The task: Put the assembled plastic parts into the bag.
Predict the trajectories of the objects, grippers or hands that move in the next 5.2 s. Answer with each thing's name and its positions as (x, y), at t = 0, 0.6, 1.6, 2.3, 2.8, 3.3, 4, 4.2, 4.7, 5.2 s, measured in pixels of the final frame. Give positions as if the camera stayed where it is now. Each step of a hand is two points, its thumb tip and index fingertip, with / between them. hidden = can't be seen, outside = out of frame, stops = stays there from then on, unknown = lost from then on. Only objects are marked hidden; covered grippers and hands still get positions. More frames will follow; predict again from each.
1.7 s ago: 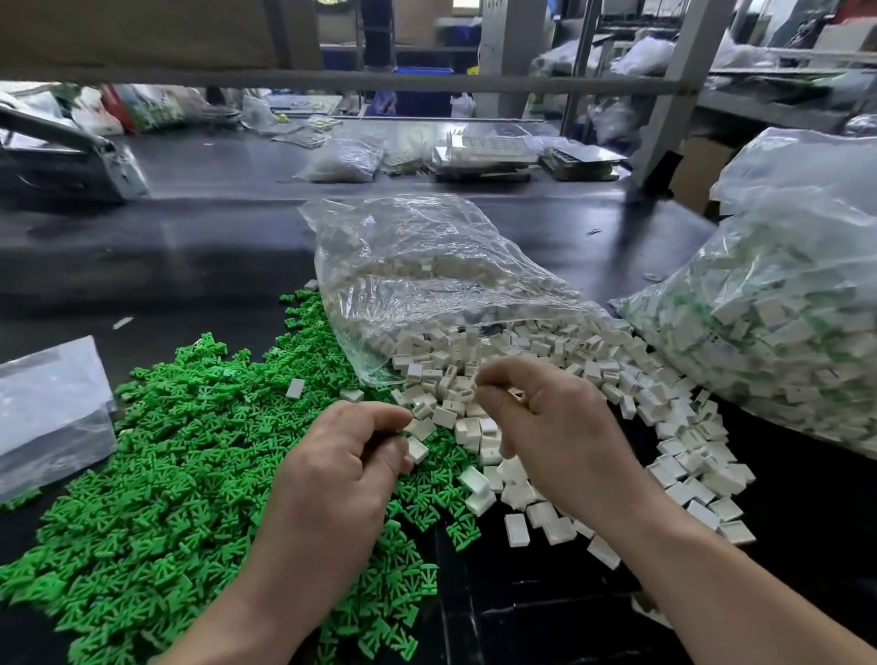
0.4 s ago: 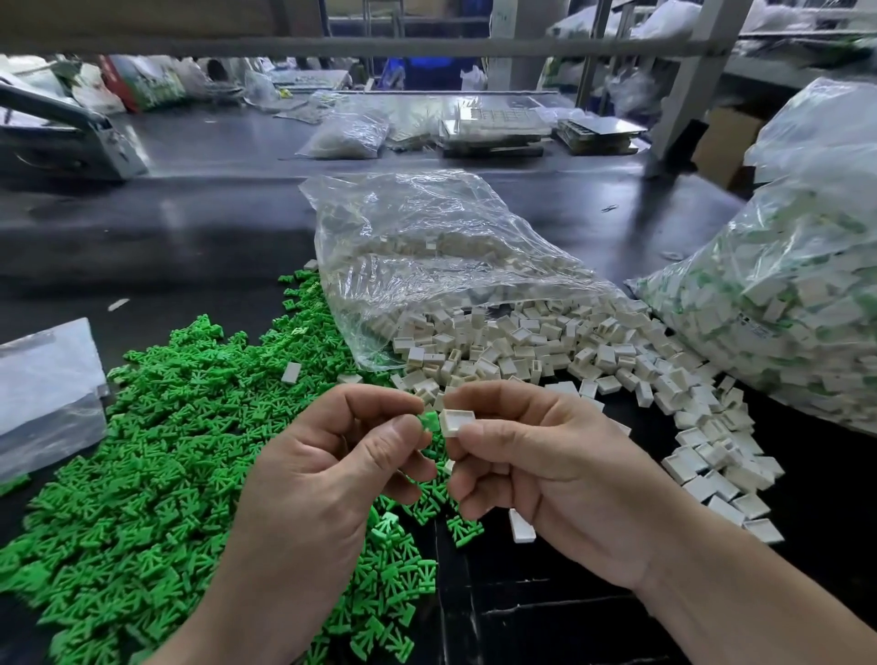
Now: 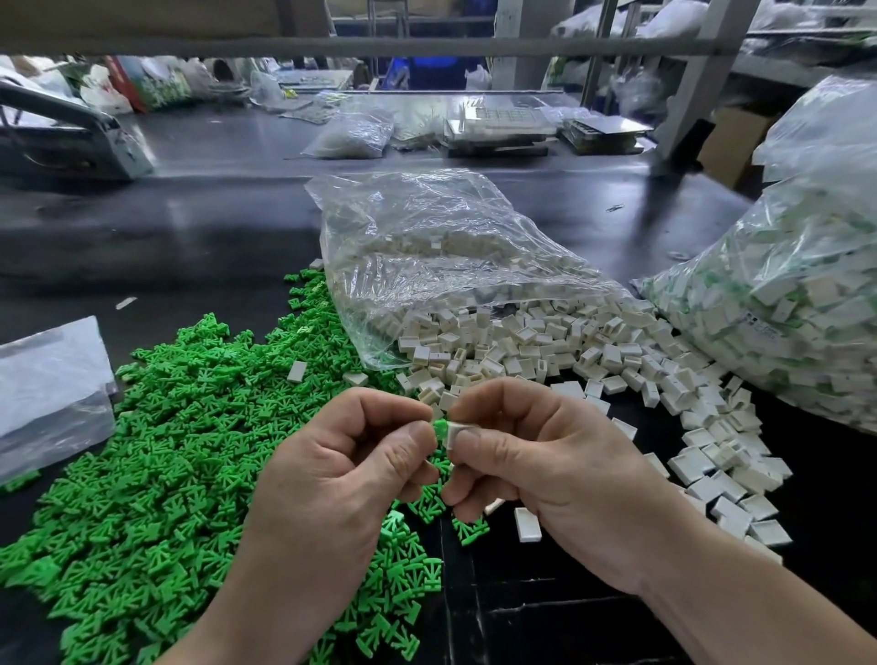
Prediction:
white plastic housing: (459, 436) (451, 445) hidden hidden hidden (518, 456) (511, 456) (509, 452) hidden hidden
green plastic clip: (440, 431) (439, 446) hidden hidden hidden (506, 456) (498, 456) (495, 451) hidden hidden
white plastic housing: hidden hidden hidden hidden (473, 468) (478, 428) (464, 424) (473, 426) (451, 440) (448, 438)
left hand: (429, 443)/(435, 424) (447, 433)/(481, 421) (450, 444)/(467, 434) (475, 483)/(456, 466) (406, 479)/(371, 447) (435, 500)/(390, 474) (421, 425)/(423, 430) (407, 425)/(419, 421) (412, 427)/(428, 424) (426, 436)/(439, 444)
right hand: (443, 438)/(439, 425) (448, 440)/(423, 460) (434, 450)/(439, 483) (468, 441)/(473, 434) (463, 444)/(460, 442) (473, 436)/(468, 426) (471, 424)/(465, 432) (466, 427)/(476, 435) (444, 446)/(411, 419) (439, 454)/(435, 468)

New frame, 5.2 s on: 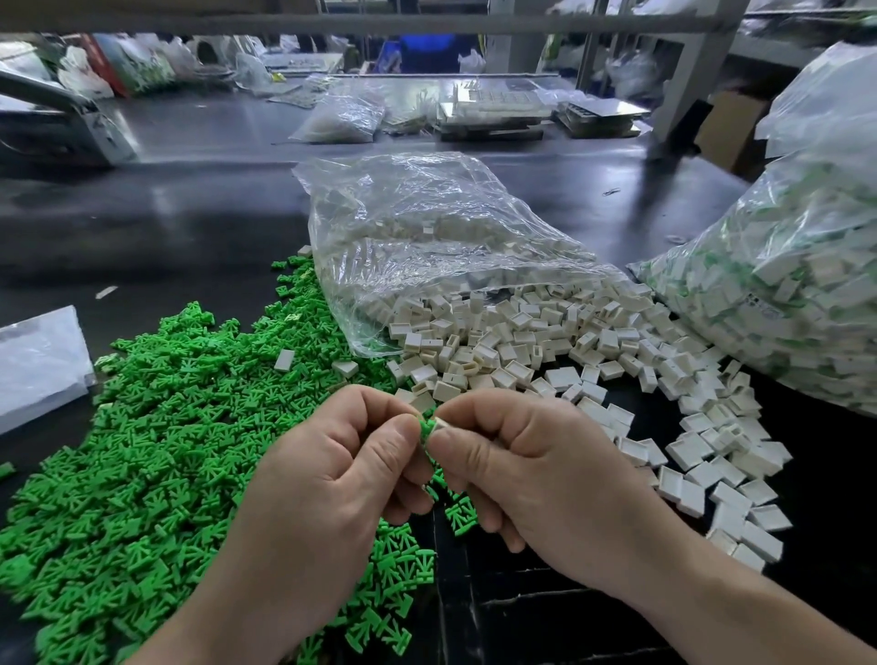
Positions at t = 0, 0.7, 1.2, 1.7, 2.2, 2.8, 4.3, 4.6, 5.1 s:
white plastic housing: hidden hidden hidden hidden hidden (487, 473) (504, 471) (506, 465) hidden
green plastic clip: hidden hidden hidden hidden hidden (466, 460) hidden (486, 455) hidden
white plastic housing: (440, 426) (443, 430) (424, 457) (401, 490) hidden hidden hidden hidden hidden
green plastic clip: (428, 428) (435, 427) (412, 459) (385, 497) hidden hidden hidden hidden hidden
white plastic housing: hidden hidden hidden hidden (423, 402) (418, 424) (455, 422) (455, 405) (447, 414)
left hand: (416, 424)/(430, 433) (435, 421)/(446, 444) unknown
right hand: (431, 443)/(427, 458) (421, 441)/(429, 464) (361, 526)/(375, 562) (386, 488)/(403, 530) (516, 346)/(517, 367) (428, 406)/(421, 426) (452, 462)/(455, 442) (451, 424)/(444, 425) (445, 405)/(437, 449)

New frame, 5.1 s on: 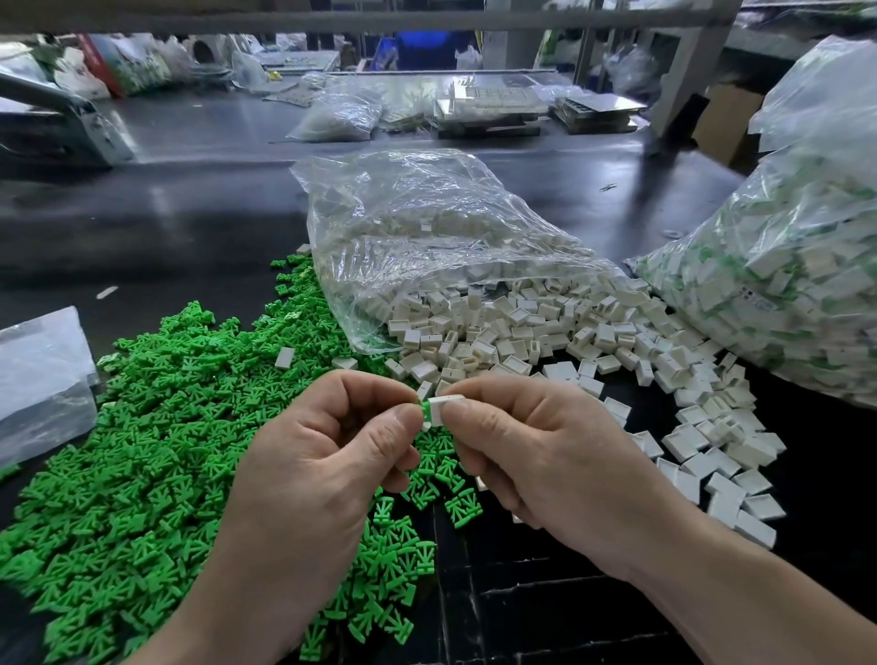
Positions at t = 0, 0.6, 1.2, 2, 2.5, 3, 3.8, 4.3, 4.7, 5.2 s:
white plastic housing: (445, 409) (432, 416) (441, 405) (430, 413) (445, 397) (531, 410) (505, 450) hidden hidden hidden
green plastic clip: (426, 410) (418, 414) (427, 409) (428, 402) (429, 398) (514, 394) (489, 446) hidden hidden hidden
white plastic housing: hidden hidden hidden hidden hidden hidden (459, 414) (460, 401) (462, 399) (445, 403)
left hand: (423, 421)/(422, 408) (417, 411)/(456, 381) (426, 409)/(457, 370) (426, 408)/(453, 378) (409, 389)/(435, 368) (413, 454)/(435, 417) (459, 434)/(431, 345) (379, 433)/(371, 443) (410, 441)/(392, 450) (398, 414)/(403, 410)
right hand: (443, 399)/(436, 442) (444, 404)/(417, 435) (451, 385)/(419, 428) (432, 396)/(397, 440) (448, 389)/(438, 427) (520, 352)/(515, 374) (447, 391)/(457, 423) (464, 392)/(455, 395) (458, 396)/(447, 407) (446, 409)/(447, 424)

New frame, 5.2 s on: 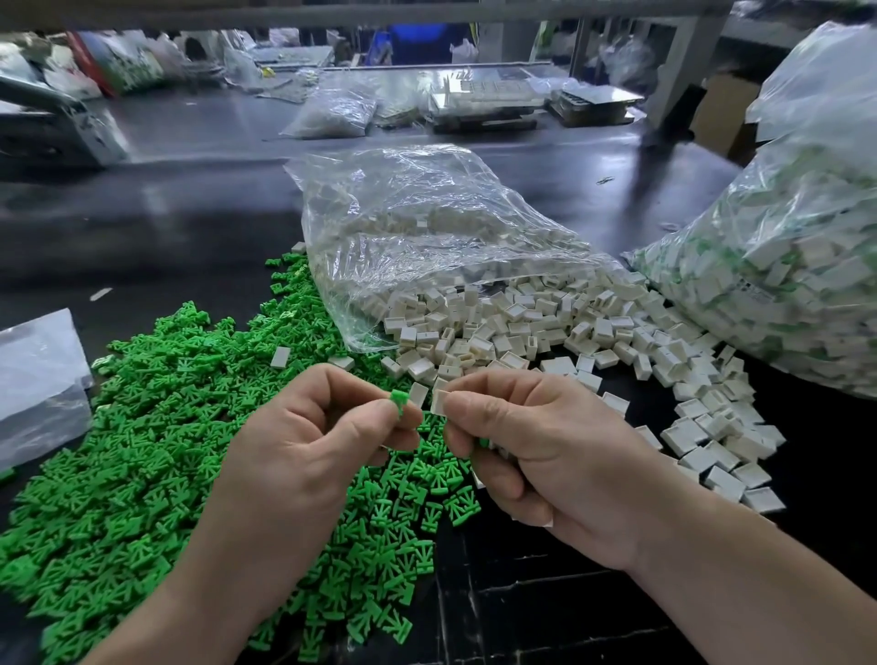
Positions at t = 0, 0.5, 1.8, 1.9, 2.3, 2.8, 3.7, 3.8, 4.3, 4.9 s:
white plastic housing: (440, 400) (436, 407) (422, 437) (418, 436) hidden hidden (539, 381) (531, 389) (520, 403) hidden
green plastic clip: (399, 399) (413, 404) (414, 438) (409, 439) hidden hidden (524, 380) (513, 390) (505, 402) hidden
white plastic housing: (403, 421) (403, 421) hidden hidden hidden hidden hidden hidden hidden (425, 402)
left hand: (393, 412)/(398, 408) (403, 402)/(405, 403) (415, 419)/(444, 415) (419, 414)/(445, 413) (431, 429)/(447, 408) (424, 422)/(443, 407) (415, 454)/(419, 420) (419, 455)/(414, 431) (413, 429)/(418, 421) (436, 413)/(424, 410)
right hand: (441, 406)/(442, 422) (439, 406)/(445, 432) (423, 431)/(420, 459) (423, 429)/(424, 452) (433, 415)/(427, 441) (425, 419)/(422, 443) (514, 363)/(507, 357) (501, 373)/(491, 369) (474, 372)/(481, 394) (427, 401)/(406, 392)

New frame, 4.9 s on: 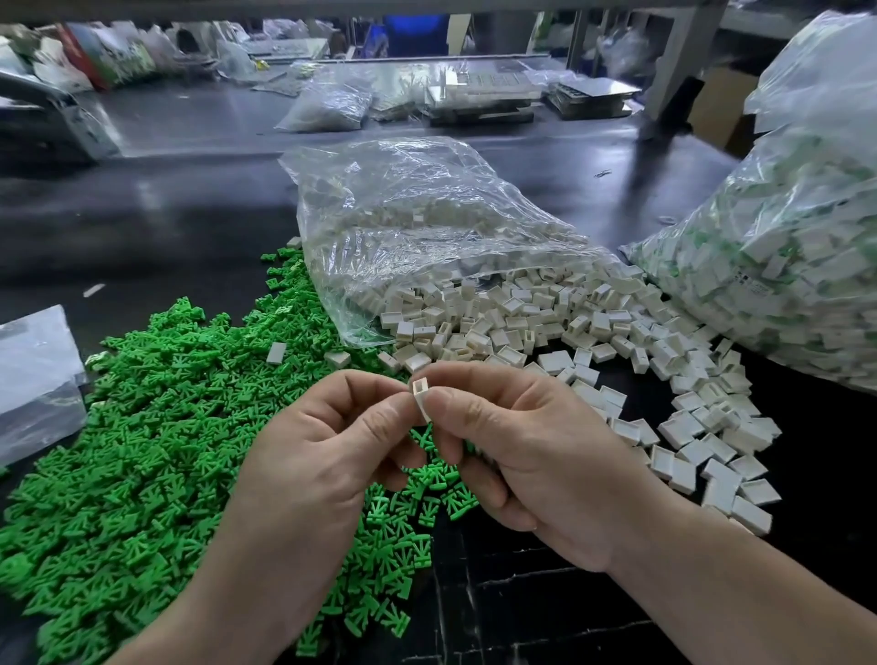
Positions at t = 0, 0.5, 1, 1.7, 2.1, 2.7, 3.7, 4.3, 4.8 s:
white plastic housing: (422, 396) (454, 389) (442, 397) (422, 415) (424, 419) hidden (442, 413) hidden hidden
green plastic clip: hidden hidden (394, 402) (410, 411) (408, 420) hidden hidden hidden hidden
left hand: (433, 407)/(421, 405) (378, 427)/(365, 426) (379, 402)/(389, 386) (397, 405)/(403, 412) (402, 393)/(462, 401) (432, 426)/(450, 399) (449, 448)/(436, 405) (358, 384)/(296, 309) (327, 391)/(331, 360)
right hand: (424, 396)/(403, 387) (448, 397)/(456, 393) (441, 402)/(441, 408) (422, 410)/(432, 433) (435, 423)/(407, 430) (426, 423)/(415, 448) (438, 413)/(440, 435) (475, 401)/(459, 377) (470, 414)/(449, 391)

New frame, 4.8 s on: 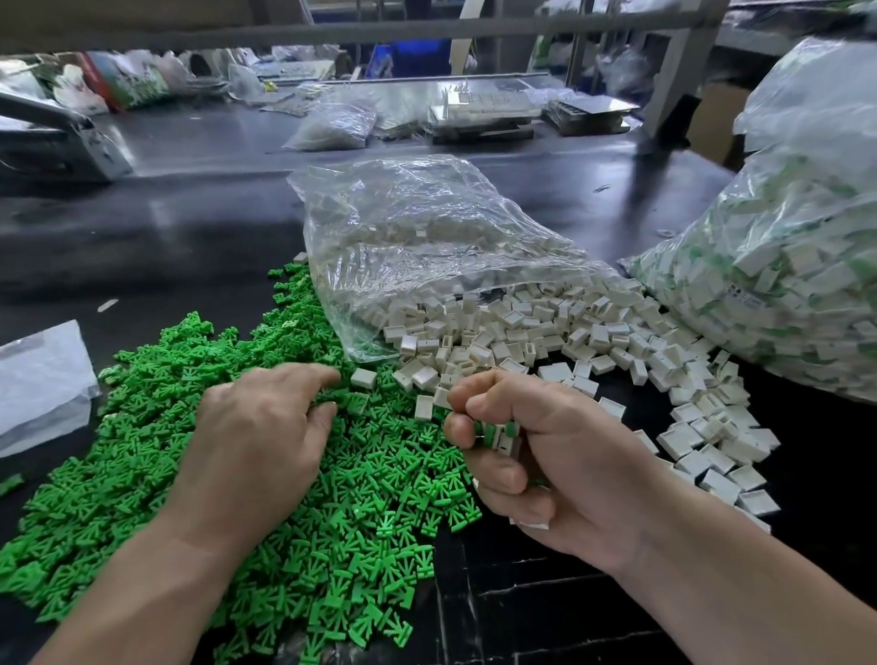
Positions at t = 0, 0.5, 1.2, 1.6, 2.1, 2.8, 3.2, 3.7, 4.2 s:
white plastic housing: hidden hidden (407, 405) (427, 405) (450, 404) (450, 420) (432, 419) (433, 417) (424, 418)
green plastic clip: hidden hidden hidden hidden hidden (382, 407) (400, 410) (417, 421) (413, 422)
left hand: (332, 403)/(335, 373) (349, 419)/(352, 384) (448, 424)/(413, 393) (470, 454)/(438, 417) (395, 458)/(393, 435) (375, 427)/(384, 395) (393, 416)/(389, 403) (405, 422)/(400, 409) (413, 427)/(403, 411)
right hand: (469, 425)/(449, 403) (463, 433)/(444, 413) (425, 419)/(421, 446) (429, 424)/(446, 449) (432, 431)/(433, 407) (443, 413)/(425, 410) (423, 422)/(443, 438) (425, 420)/(426, 442) (429, 423)/(413, 433)

